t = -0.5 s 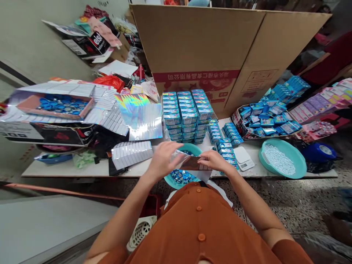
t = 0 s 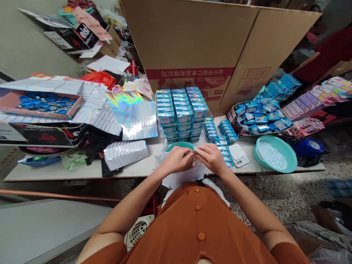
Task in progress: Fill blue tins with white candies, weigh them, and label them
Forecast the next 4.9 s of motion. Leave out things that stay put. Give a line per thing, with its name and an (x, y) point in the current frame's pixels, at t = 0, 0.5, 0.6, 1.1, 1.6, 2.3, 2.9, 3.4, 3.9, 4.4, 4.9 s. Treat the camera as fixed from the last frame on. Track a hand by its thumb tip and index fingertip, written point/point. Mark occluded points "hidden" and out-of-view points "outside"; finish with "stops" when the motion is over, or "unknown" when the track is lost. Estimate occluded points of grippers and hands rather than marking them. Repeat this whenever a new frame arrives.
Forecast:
holographic label sheet with white backing: (184, 169) (184, 172) (185, 172) (184, 171) (181, 162) (175, 157) stops
left hand: (193, 154)/(192, 160) (193, 155)/(192, 162) (193, 154)/(193, 162) (194, 154)/(193, 162) (189, 149)/(189, 153) (211, 144)/(210, 144) (217, 141)/(216, 141) (216, 140)/(215, 141) (216, 141)/(214, 141) (216, 141)/(214, 143) (197, 142)/(196, 139)
right hand: (198, 157)/(193, 149) (200, 161)/(194, 155) (200, 161)/(195, 153) (201, 160)/(195, 154) (205, 158)/(202, 158) (227, 142)/(227, 144) (226, 140)/(225, 142) (224, 141)/(224, 142) (224, 141)/(224, 142) (224, 141)/(227, 141) (228, 141)/(230, 141)

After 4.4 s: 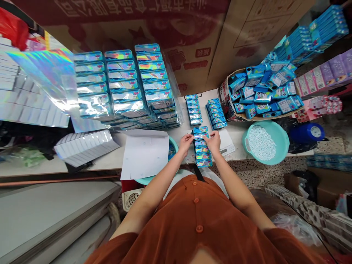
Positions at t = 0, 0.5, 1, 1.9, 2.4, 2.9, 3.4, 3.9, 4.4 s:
holographic label sheet with white backing: (145, 153) (142, 154) (147, 152) (148, 189) (157, 176) (143, 189) (139, 190) (139, 191) (148, 173)
left hand: (195, 136)/(193, 137) (168, 139)/(168, 133) (148, 138)/(153, 137) (125, 231)/(113, 204) (118, 211)/(128, 205) (116, 217)/(126, 210) (116, 215)/(120, 218) (116, 219)/(116, 222) (135, 179)/(139, 179)
right hand: (205, 136)/(209, 135) (209, 138)/(212, 137) (196, 155)/(196, 152) (150, 205)/(151, 198) (155, 200)/(156, 191) (135, 208)/(118, 206) (138, 206)/(124, 204) (139, 209)/(127, 206) (158, 201)/(153, 197)

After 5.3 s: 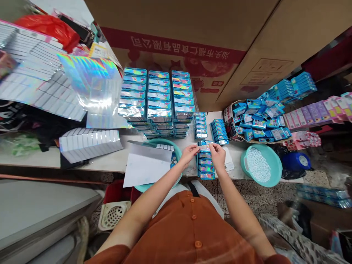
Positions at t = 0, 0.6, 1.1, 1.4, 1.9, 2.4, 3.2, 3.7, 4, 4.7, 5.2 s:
pack of blue tins: (219, 131) (219, 131) (219, 131) (219, 131) (219, 131) (219, 131) (219, 133) (218, 131) (218, 129) (242, 120) (220, 162)
left hand: (200, 147)/(199, 147) (202, 141)/(201, 142) (202, 142)/(200, 143) (202, 141)/(200, 142) (203, 141)/(199, 143) (195, 146)/(191, 148) (222, 128)/(218, 133) (221, 127)/(221, 133) (222, 126)/(222, 131) (243, 121)/(242, 123) (223, 161)/(225, 165)
right hand: (211, 145)/(209, 145) (211, 142)/(211, 143) (211, 142)/(211, 143) (211, 142)/(210, 143) (210, 143)/(216, 142) (221, 144)/(220, 144) (226, 136)/(223, 137) (223, 132)/(221, 134) (220, 132)/(218, 133) (251, 133)/(243, 127) (257, 165)/(235, 158)

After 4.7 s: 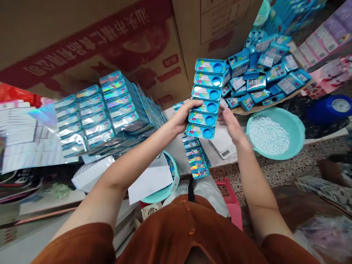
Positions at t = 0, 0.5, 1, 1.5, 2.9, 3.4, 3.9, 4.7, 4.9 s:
holographic label sheet with white backing: (151, 180) (151, 180) (151, 180) (151, 180) (151, 180) (151, 180) (143, 188) (120, 211) (115, 221)
pack of blue tins: (206, 98) (177, 182) outside (157, 260) (191, 168) (187, 167) (187, 172) stops
left hand: (203, 101)/(208, 103) (180, 174)/(189, 174) outside/(166, 244) (161, 244)/(175, 231) (189, 164)/(183, 153) (176, 161)/(169, 154) unknown
right hand: (225, 111)/(217, 105) (235, 160)/(209, 155) (193, 231)/(184, 211) outside/(174, 216) unknown

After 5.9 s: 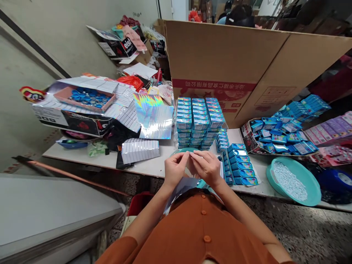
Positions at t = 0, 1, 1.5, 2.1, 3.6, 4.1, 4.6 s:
holographic label sheet with white backing: (188, 175) (183, 172) (182, 170) (177, 169) stops
holographic label strip: hidden (208, 156) (214, 155) (216, 165) (246, 178) stops
left hand: (189, 154)/(190, 156) (176, 156)/(177, 157) (170, 154)/(170, 151) (212, 163)/(210, 163) (240, 179)/(239, 179) stops
right hand: (195, 161)/(189, 155) (217, 155)/(215, 155) (220, 156)/(218, 154) (224, 165)/(223, 164) (254, 180)/(253, 180) stops

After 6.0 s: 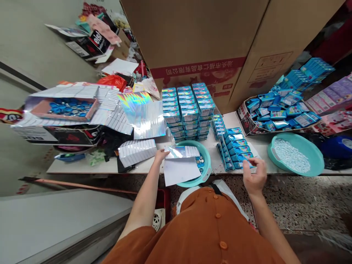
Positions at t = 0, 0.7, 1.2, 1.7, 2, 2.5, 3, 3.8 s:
holographic label sheet with white backing: hidden (183, 173) (185, 167) (186, 160) (185, 166) (181, 162) (178, 160) (178, 160)
holographic label strip: hidden hidden hidden hidden hidden (223, 158) (239, 157) (241, 156)
right hand: (245, 162)/(248, 161) (187, 156)/(183, 150) unknown

